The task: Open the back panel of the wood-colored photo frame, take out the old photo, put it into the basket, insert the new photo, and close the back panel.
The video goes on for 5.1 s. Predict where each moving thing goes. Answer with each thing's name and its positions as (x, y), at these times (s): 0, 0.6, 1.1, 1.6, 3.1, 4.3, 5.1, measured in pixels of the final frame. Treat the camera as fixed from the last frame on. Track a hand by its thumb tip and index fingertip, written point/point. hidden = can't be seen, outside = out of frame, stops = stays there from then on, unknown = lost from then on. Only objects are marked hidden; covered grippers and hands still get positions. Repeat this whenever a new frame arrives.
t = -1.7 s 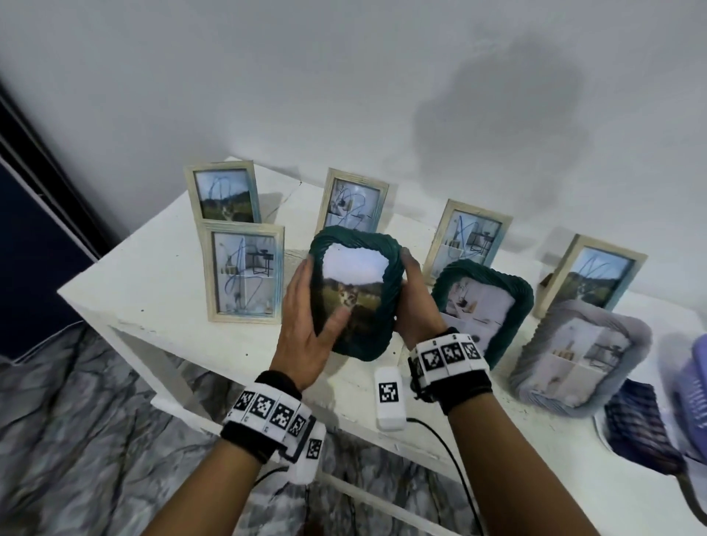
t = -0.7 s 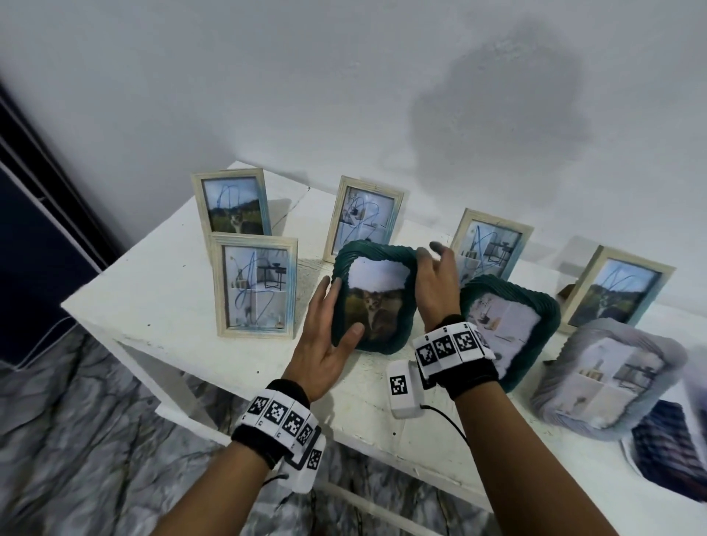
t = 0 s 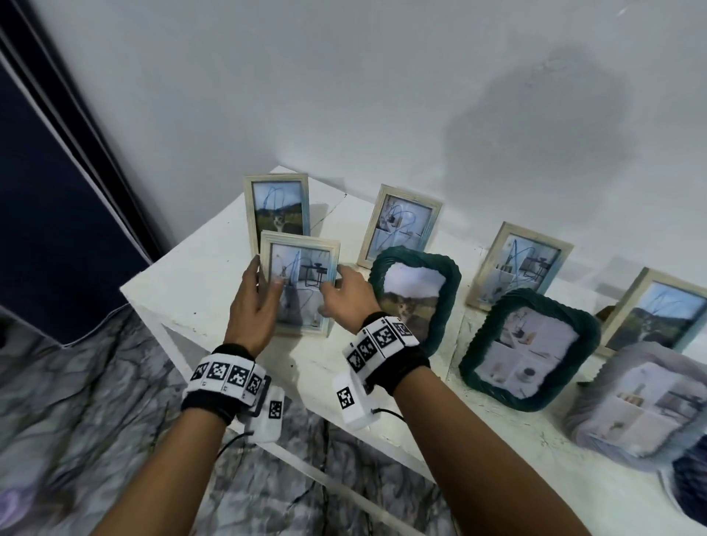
wood-colored photo frame: (298, 284) (432, 407) (645, 530) outside (594, 527) stops
brown back panel with stand: hidden hidden hidden (635, 533) (584, 522) (580, 522) (577, 521)
old photo of interior collage: (299, 285) (431, 405) (641, 515) hidden hidden hidden hidden
left hand: (280, 275)/(257, 257) (398, 401)/(379, 342) outside/(571, 434) (620, 501)/(613, 491) (571, 489)/(539, 438) (552, 483)/(535, 444) (552, 485)/(536, 443)
right hand: (323, 282)/(326, 281) (477, 364)/(460, 365) (699, 518)/(652, 487) (663, 531)/(648, 529) outside/(619, 487) (612, 502)/(581, 467) (611, 488)/(600, 472)

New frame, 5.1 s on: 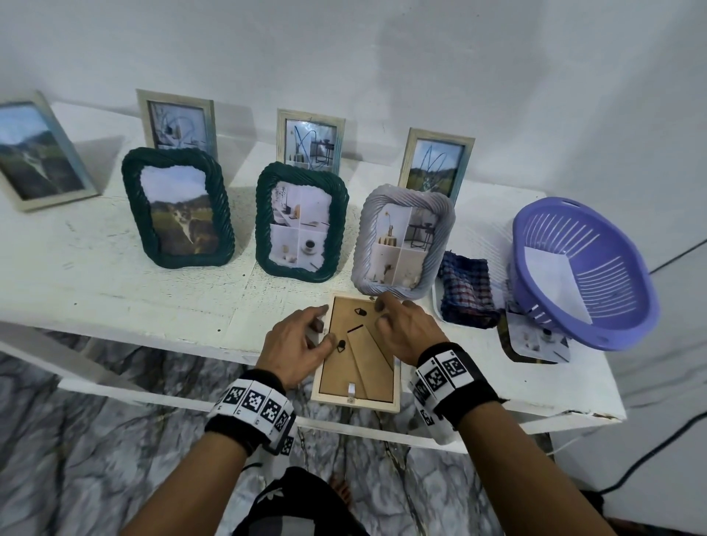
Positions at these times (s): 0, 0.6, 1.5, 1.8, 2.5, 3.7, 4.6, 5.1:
brown back panel with stand: (359, 351) (356, 356) (358, 350) (358, 349) (359, 347) (438, 359) (447, 360) (447, 360)
old photo of interior collage: hidden hidden hidden hidden hidden (356, 349) (348, 345) (360, 332)
right hand: (380, 318)/(378, 309) (384, 304)/(385, 299) (342, 411)/(360, 399) (345, 407)/(347, 400) (355, 365)/(386, 353) (427, 370)/(440, 369) (321, 384)/(365, 302) (338, 358)/(374, 292)

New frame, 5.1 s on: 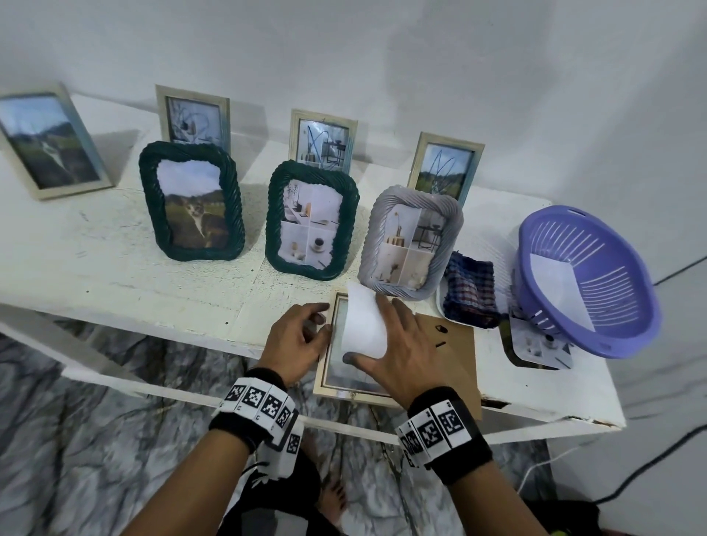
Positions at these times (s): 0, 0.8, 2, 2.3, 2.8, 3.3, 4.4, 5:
old photo of interior collage: (366, 329) (433, 332) (540, 340) stops
new photo of a cat in a field: hidden hidden (617, 292) (617, 292) (570, 296) (552, 297) (564, 275) (394, 347)
purple plastic basket: (587, 281) (587, 281) (624, 281) (620, 283) (595, 284) stops
left hand: (331, 323)/(329, 306) (423, 326)/(424, 326) (530, 314)/(507, 313) (517, 298)/(505, 311) (537, 294)/(521, 274) (535, 294)/(520, 272) (529, 258)/(529, 247) (365, 331)/(360, 331)
right hand: (344, 354)/(381, 291) (460, 347)/(451, 328) (597, 348)/(602, 330) (598, 348)/(596, 336) (561, 272)/(561, 248) (534, 294)/(543, 264) (595, 219)/(577, 199) (427, 346)/(430, 323)

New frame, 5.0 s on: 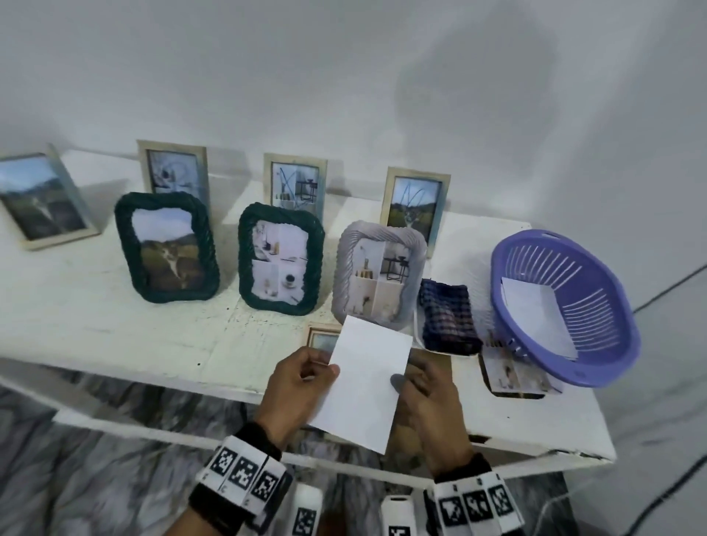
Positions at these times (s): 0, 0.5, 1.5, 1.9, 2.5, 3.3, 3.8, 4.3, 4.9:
wood-colored photo frame: (323, 340) (331, 384) (334, 383) (334, 384) (336, 384) stops
brown back panel with stand: (418, 414) (418, 414) (418, 414) (418, 414) (415, 403) (341, 382) (339, 388) stops
new photo of a cat in a field: (363, 382) (349, 379) (335, 382) (334, 383) (336, 383) hidden hidden hidden hidden
left hand: (333, 368)/(329, 367) (307, 360)/(302, 340) (310, 363)/(313, 339) (314, 372)/(312, 341) (300, 381)/(309, 359) (307, 382)/(312, 363) (320, 389)/(321, 356) (319, 391)/(319, 356) (322, 393)/(315, 356)
right hand: (395, 380)/(397, 356) (378, 365)/(379, 346) (345, 390)/(351, 386) (357, 389)/(358, 374) (414, 412)/(438, 401) (333, 400)/(361, 383) (369, 394)/(363, 379) (384, 391)/(376, 383) (372, 386)/(385, 384)

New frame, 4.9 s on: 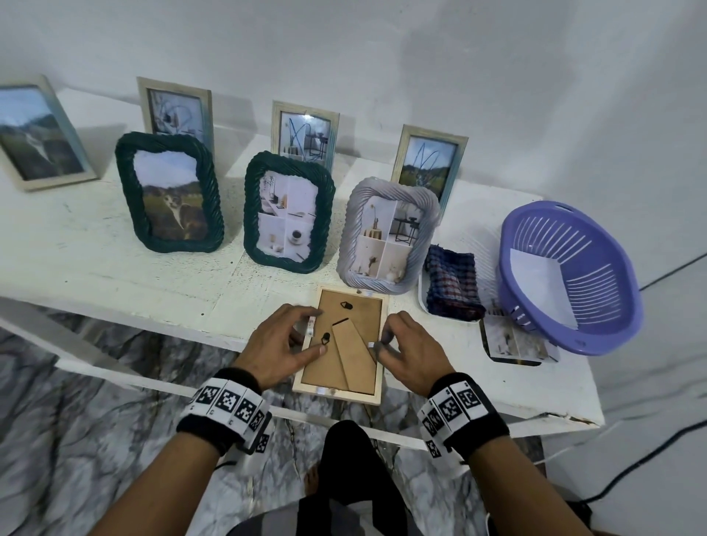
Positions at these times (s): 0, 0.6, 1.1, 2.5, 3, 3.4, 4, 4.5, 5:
brown back panel with stand: (344, 344) (344, 343) (342, 341) (341, 344) (340, 344) (341, 341) (340, 342) (340, 342) (360, 340)
left hand: (325, 348)/(319, 312) (318, 340)/(321, 330) (317, 337)/(316, 328) (316, 342)/(310, 342) (315, 342)/(310, 341) (316, 340)/(310, 339) (318, 339)/(312, 336) (319, 337)/(319, 319) (297, 284)/(334, 285)
right hand: (374, 345)/(388, 343) (375, 343)/(389, 345) (374, 323)/(377, 306) (370, 313)/(372, 300) (375, 318)/(361, 308) (365, 332)/(362, 304) (328, 383)/(345, 333) (329, 382)/(347, 335) (374, 329)/(373, 309)

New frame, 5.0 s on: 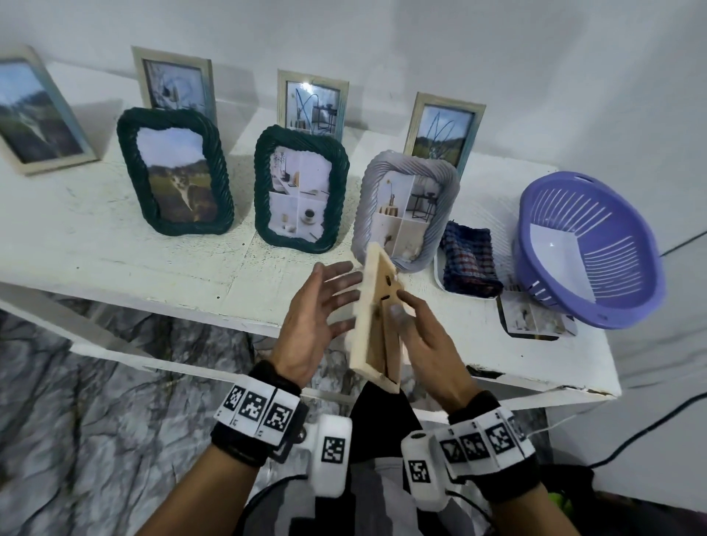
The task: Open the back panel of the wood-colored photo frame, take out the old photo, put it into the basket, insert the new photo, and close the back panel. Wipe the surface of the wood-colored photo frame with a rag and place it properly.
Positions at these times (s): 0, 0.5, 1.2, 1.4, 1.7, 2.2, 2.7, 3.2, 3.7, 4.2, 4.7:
wood-colored photo frame: (376, 318) (438, 337) (361, 326) (360, 327) (364, 319) (373, 315) (371, 315) (375, 309) (363, 307) stops
new photo of a cat in a field: hidden (438, 337) (359, 325) (360, 326) (363, 318) (365, 320) (367, 317) (368, 312) (364, 297) (358, 299) (360, 303)
blue checkered rag: (470, 260) (470, 260) (461, 250) (462, 244) (466, 236) (391, 280) (394, 278) (389, 271) (349, 342) (367, 332) (395, 301)
left hand: (318, 265)/(355, 265) (380, 299)/(391, 294) (326, 289)/(325, 258) (323, 289)/(326, 258) (328, 280)/(328, 249) (343, 273)/(343, 240) (341, 269)/(340, 238) (339, 262)/(339, 232) (325, 260)/(326, 233) (319, 253)/(320, 224) (326, 253)/(325, 226)
right hand: (399, 309)/(393, 288) (475, 320)/(464, 311) (462, 245)/(478, 239) (447, 259)/(469, 252) (471, 249)/(477, 245) (384, 302)/(395, 279) (395, 303)/(401, 282) (386, 307)/(389, 280) (364, 376)/(346, 347) (386, 357)/(368, 337) (411, 323)/(398, 306)

